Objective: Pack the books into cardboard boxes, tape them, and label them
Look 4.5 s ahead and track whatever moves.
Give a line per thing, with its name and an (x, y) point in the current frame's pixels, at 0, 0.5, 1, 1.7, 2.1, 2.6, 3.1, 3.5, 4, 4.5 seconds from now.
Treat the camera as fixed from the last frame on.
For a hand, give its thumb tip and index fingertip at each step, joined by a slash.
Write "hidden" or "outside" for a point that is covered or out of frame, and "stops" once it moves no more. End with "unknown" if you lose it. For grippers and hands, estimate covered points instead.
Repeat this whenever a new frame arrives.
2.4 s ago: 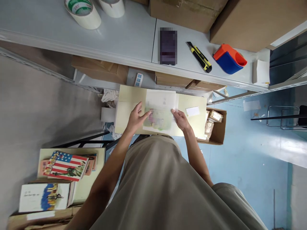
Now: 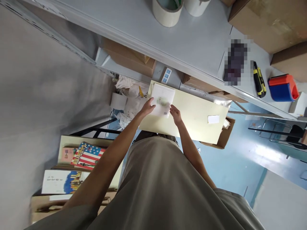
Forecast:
cardboard box with white labels: hidden (69, 224) (69, 224) (69, 224) (69, 224) (75, 221) outside outside (129, 197) (164, 169)
left hand: (157, 106)/(155, 98) (153, 113)/(151, 107) (141, 158)/(141, 152) outside/(117, 213) outside outside unknown
right hand: (169, 107)/(169, 104) (165, 112)/(164, 105) (159, 147)/(154, 138) (128, 205)/(125, 191) outside/(96, 227) (95, 219)/(94, 210) (84, 228)/(88, 218) outside/(95, 217) (160, 196)/(163, 187) (195, 178)/(194, 168)

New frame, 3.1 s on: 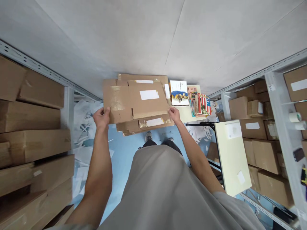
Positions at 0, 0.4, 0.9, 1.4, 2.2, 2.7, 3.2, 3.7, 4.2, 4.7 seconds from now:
cardboard box with white labels: (137, 101) (154, 89) (207, 130) (222, 148) (242, 160) (247, 159) (252, 157) (252, 157) (251, 150) (248, 146)
right hand: (166, 108)/(168, 109) (185, 115)/(186, 113) (224, 152)/(224, 151) (242, 174)/(239, 171) (257, 186)/(255, 184) (259, 175)/(253, 174) (275, 174)/(262, 167) (277, 173)/(267, 168) (274, 164)/(267, 158) (272, 157)/(265, 151)

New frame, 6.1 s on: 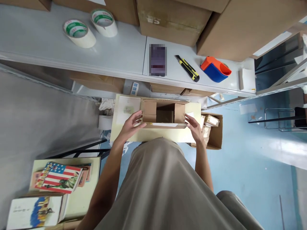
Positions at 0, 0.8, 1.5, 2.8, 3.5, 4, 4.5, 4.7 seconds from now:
cardboard box with white labels: (164, 114) (164, 115) (163, 115) (158, 114) stops
orange and blue tape dispenser: (216, 70) (216, 70) (216, 70) (213, 69) (194, 100) (158, 113) (144, 119) (145, 119)
left hand: (145, 123)/(142, 112) (148, 114)/(147, 108) (149, 113)/(148, 112) (210, 88)/(212, 83) (188, 113)/(182, 109) (148, 117)/(153, 116) (131, 113)/(135, 116) (132, 113)/(136, 117)
right hand: (187, 124)/(186, 116) (183, 115)/(186, 109) (182, 112)/(180, 111) (210, 73)/(211, 68) (192, 110)/(190, 105) (155, 122)/(163, 117) (145, 128)/(153, 122) (143, 123)/(155, 121)

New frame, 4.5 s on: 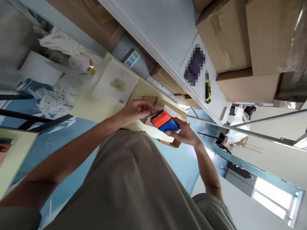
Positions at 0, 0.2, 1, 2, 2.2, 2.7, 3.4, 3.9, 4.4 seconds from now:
cardboard box with white labels: (158, 110) (158, 110) (157, 113) (156, 113) (157, 113) (160, 114) (165, 115) stops
orange and blue tape dispenser: (165, 121) (164, 121) (177, 122) (168, 117) (167, 119) (174, 120) (173, 120) (172, 120) (202, 134)
left hand: (159, 112)/(154, 113) (155, 110)/(150, 112) (145, 103)/(141, 106) (149, 112)/(147, 100) (154, 122)/(160, 107) (156, 118)/(157, 110) (153, 114)/(152, 103) (150, 107)/(147, 113) (150, 109)/(147, 113)
right hand: (165, 131)/(167, 125) (163, 125)/(167, 124) (176, 123)/(186, 131) (165, 116)/(179, 126) (164, 117)/(180, 126) (171, 119)/(184, 127) (170, 119)/(178, 124) (170, 119)/(173, 121) (199, 134)/(201, 137)

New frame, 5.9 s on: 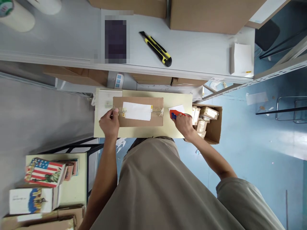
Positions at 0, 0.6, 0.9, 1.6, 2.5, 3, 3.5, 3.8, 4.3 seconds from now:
cardboard box with white labels: (138, 112) (136, 116) (136, 116) (135, 111) (129, 98) (137, 113) (135, 111) (136, 103) (141, 106)
orange and blue tape dispenser: hidden (203, 63) (196, 45) (195, 50) stops
left hand: (116, 109)/(117, 114) (191, 91)/(195, 74) (197, 84)/(203, 67) unknown

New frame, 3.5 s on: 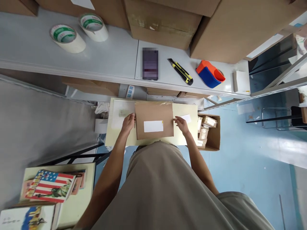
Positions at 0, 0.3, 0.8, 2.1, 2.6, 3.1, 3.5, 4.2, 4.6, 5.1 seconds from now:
white illustrated books: (123, 112) (123, 112) (123, 112) (125, 115) (117, 118) (130, 109) (158, 96) (166, 114) (162, 119) (161, 121)
cardboard box with white labels: (154, 119) (157, 112) (161, 115) (161, 115) (161, 115) (161, 115) (161, 118) stops
left hand: (135, 111)/(137, 116) (130, 110)/(135, 114) (133, 116)/(137, 118) (115, 120)/(116, 117) (106, 116)/(109, 118) (110, 113)/(110, 112) (141, 99)/(139, 93) (158, 111)/(162, 108) (157, 118)/(160, 116) (155, 122)/(159, 116)
right hand: (174, 118)/(174, 117) (181, 120)/(178, 119) (181, 119)/(179, 119) (129, 116)/(132, 116) (114, 119)/(116, 120) (142, 118)/(141, 117) (162, 115)/(161, 108) (181, 116)/(181, 110) (179, 117)/(179, 111) (182, 119)/(182, 114)

